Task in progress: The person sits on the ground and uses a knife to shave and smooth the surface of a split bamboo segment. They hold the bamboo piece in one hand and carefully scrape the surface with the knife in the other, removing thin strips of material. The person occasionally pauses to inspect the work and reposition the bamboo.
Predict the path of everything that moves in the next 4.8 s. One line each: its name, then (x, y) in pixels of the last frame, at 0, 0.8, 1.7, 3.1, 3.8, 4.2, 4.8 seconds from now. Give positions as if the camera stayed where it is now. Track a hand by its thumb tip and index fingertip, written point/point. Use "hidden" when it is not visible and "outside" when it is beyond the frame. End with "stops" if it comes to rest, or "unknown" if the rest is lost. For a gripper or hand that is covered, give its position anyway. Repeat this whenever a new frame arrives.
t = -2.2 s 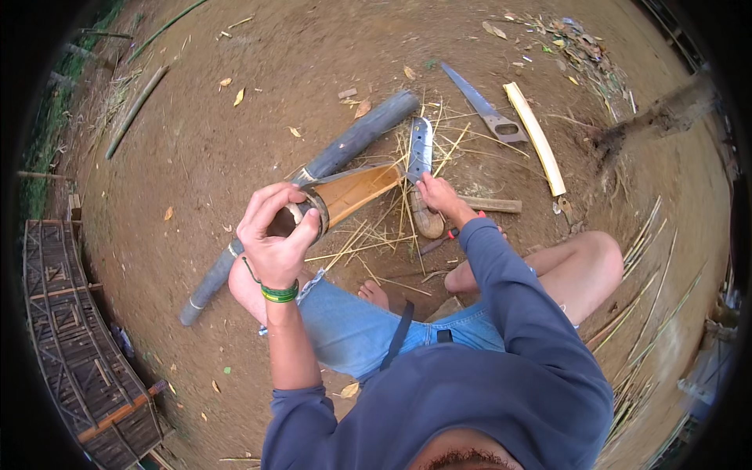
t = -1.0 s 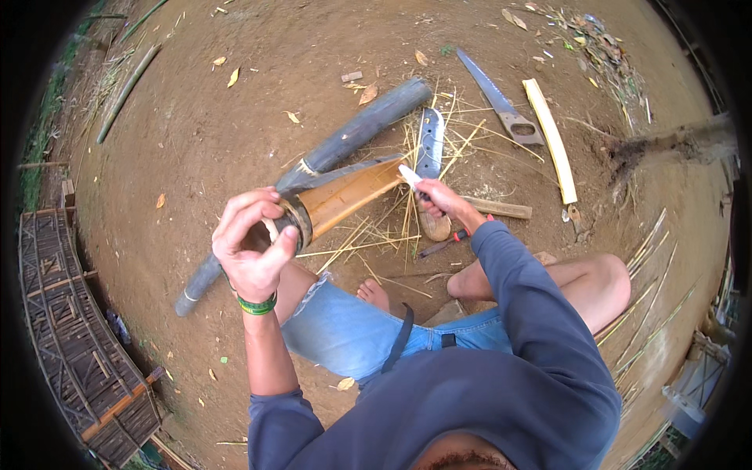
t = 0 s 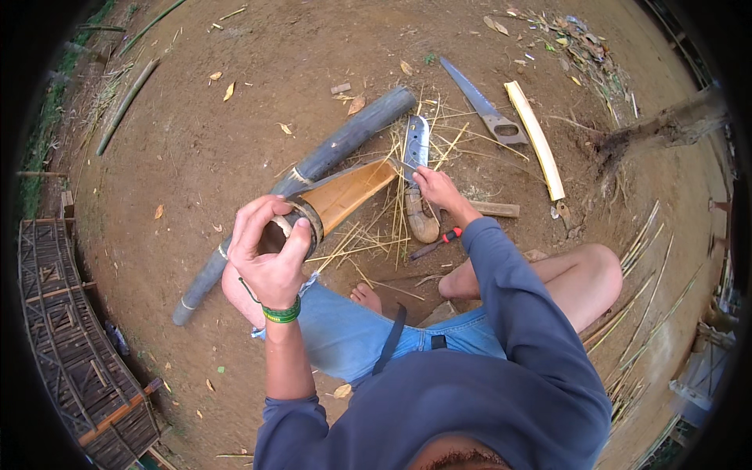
split bamboo segment: (335, 202) (322, 181) (334, 193) (342, 195) (339, 184) (344, 207) (342, 211)
small carving knife: (411, 168) (405, 181) (393, 200) (411, 182) (401, 181) (400, 185) (411, 181)
left hand: (301, 223)/(286, 206) (294, 220)/(275, 201) (318, 262)/(299, 247) (345, 263)/(338, 246) (317, 237)/(303, 220) (312, 259)/(294, 244) (308, 256)/(290, 243)
right hand: (414, 174)/(419, 173) (407, 186)/(411, 188) (402, 201)/(408, 195) (413, 178)/(423, 179) (399, 183)/(407, 196) (412, 191)/(415, 185) (418, 185)/(422, 180)

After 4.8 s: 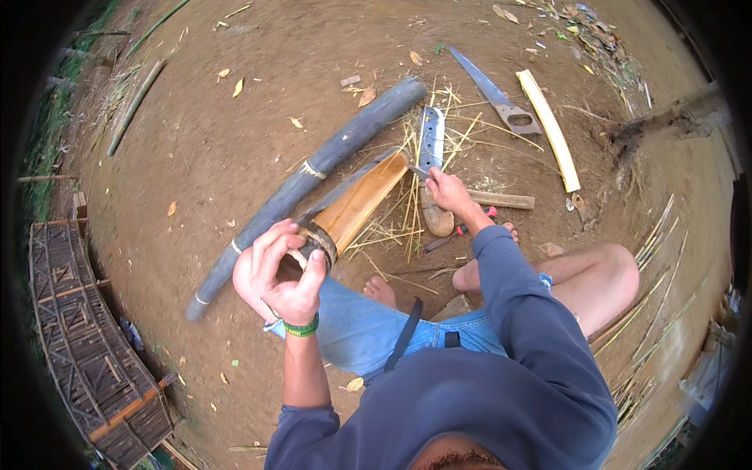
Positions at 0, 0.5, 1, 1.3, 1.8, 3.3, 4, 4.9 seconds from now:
split bamboo segment: (350, 206) (351, 212) (355, 206) (351, 203) (337, 203) (334, 201) (324, 205) (350, 216)
small carving knife: (423, 174) (411, 182) (414, 194) (416, 189) (424, 194) (401, 200) (368, 219) (367, 257)
left hand: (317, 251)/(298, 238) (327, 256)/(304, 241) (342, 261)/(317, 246) (336, 261)/(312, 245) (310, 258)/(287, 245) (314, 256)/(295, 246) (304, 252)/(286, 244) (314, 262)/(304, 250)
right hand: (430, 178)/(434, 173) (414, 177)/(418, 188) (416, 194)/(423, 208) (420, 184)/(422, 198) (427, 193)/(428, 207) (402, 200)/(417, 217) (370, 218)/(380, 238) (370, 268)/(371, 275)

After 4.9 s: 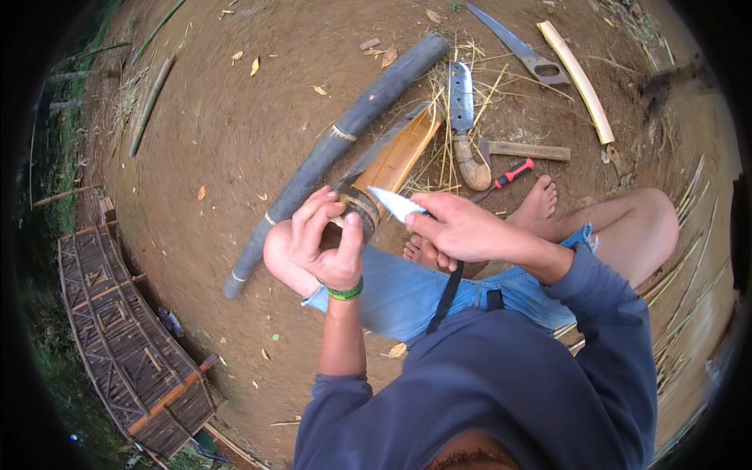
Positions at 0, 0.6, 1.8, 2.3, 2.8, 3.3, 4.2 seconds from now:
split bamboo segment: (387, 166) (378, 172) (395, 168) (379, 156) (384, 165) (360, 155) (356, 148)
small carving knife: (407, 209) (387, 233) (421, 192) (398, 203) (486, 102) (435, 110) (436, 123)
left hand: (351, 216)/(340, 205) (356, 229)/(342, 220) (361, 209)/(349, 199) (319, 187)/(313, 179) (325, 208)/(316, 200) (278, 212)/(287, 202) (282, 200)/(284, 192)
right hand: (411, 219)/(412, 228) (394, 249)/(401, 242) (426, 203)/(425, 191) (401, 212)/(403, 204) (488, 107)/(486, 110) (439, 110)/(445, 115) (438, 122)/(444, 134)

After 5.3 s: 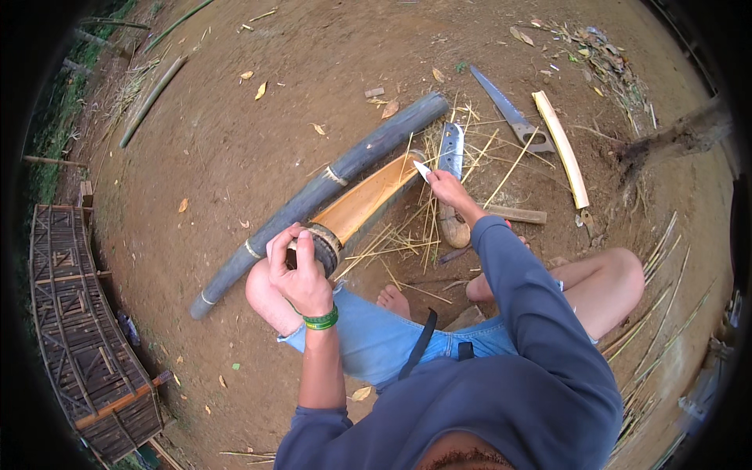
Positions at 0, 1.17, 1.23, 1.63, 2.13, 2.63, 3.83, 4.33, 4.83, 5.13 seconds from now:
split bamboo segment: (360, 206) (356, 208) (358, 207) (361, 207) (360, 204) (365, 204) (370, 214) (375, 211) stops
small carving knife: (425, 173) (413, 192) (410, 194) (404, 209) (398, 220) (394, 209) (398, 221) (412, 209) (405, 230) (404, 235)
left hand: (303, 235)/(302, 230) (305, 232)/(301, 226) (308, 233)/(304, 229) (317, 235)/(313, 231) (315, 235)/(311, 229) (320, 236)/(317, 232) (332, 254)/(320, 243) (344, 259)/(331, 247) (346, 254)/(333, 242) (349, 252)/(336, 240)
right hand: (427, 172)/(431, 181) (416, 192)/(421, 207) (412, 197)/(418, 211) (404, 217)/(413, 231) (399, 226)/(409, 241) (393, 218)/(403, 236) (403, 226)/(404, 236) (418, 209)/(424, 227) (409, 231)/(419, 250) (408, 245)/(420, 263)

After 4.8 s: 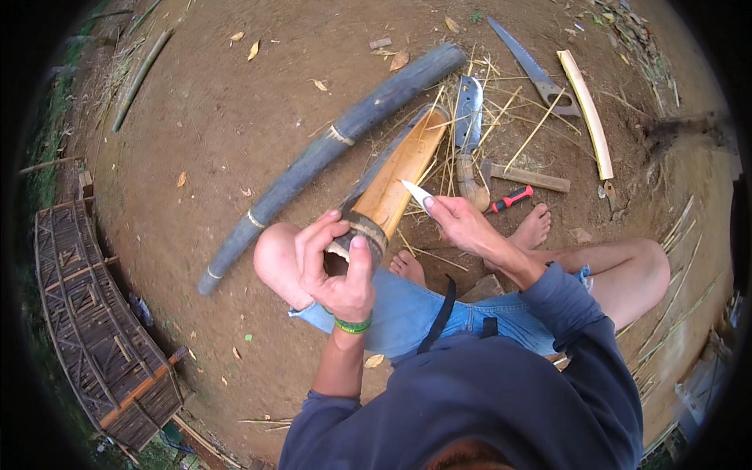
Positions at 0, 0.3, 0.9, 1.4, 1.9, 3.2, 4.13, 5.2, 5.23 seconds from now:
small carving knife: (422, 197) (420, 204) (396, 233) (422, 220) (455, 137) (461, 136) (457, 138) (450, 158) (447, 161)
left hand: (357, 237)/(341, 225) (360, 235)/(344, 222) (346, 229)/(332, 217) (347, 249)/(329, 235) (379, 255)/(359, 233) (384, 266)/(364, 244) (378, 265)/(360, 246) (391, 268)/(372, 248) (392, 268)/(373, 249)
right hand: (426, 200)/(437, 220) (425, 217)/(438, 235) (399, 245)/(409, 265) (425, 231)/(434, 243) (458, 134)/(462, 139) (461, 135)/(470, 145) (460, 135)/(462, 147) (453, 152)/(464, 163) (452, 154)/(463, 165)

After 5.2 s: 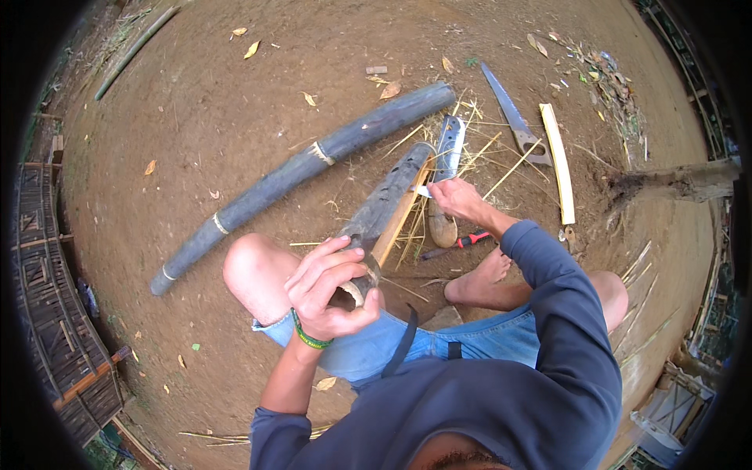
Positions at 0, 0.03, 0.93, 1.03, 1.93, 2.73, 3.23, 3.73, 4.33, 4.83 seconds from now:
split bamboo segment: (387, 213) (387, 214) (392, 223) (396, 224) (402, 223) (385, 219) (391, 205) (388, 197) (380, 205) (375, 206)
small carving knife: (424, 192) (422, 194) (398, 250) (399, 255) (398, 288) (434, 223) (430, 163) (421, 169) (404, 180) (417, 175)
left hand: (372, 289)/(357, 268) (373, 289)/(359, 269) (377, 296)/(365, 280) (377, 294)/(366, 277) (370, 294)/(356, 276) (334, 268)/(321, 254) (345, 265)/(328, 247) (344, 257)/(327, 239) (337, 252)/(325, 233) (339, 255)/(324, 240)
right hand: (429, 186)/(437, 198) (428, 188)/(436, 200) (410, 244)/(418, 254) (411, 249)/(419, 261) (410, 299)/(418, 296) (441, 236)/(446, 235) (437, 159)/(438, 164) (428, 169)/(428, 177) (415, 178)/(415, 188) (425, 174)/(427, 185)

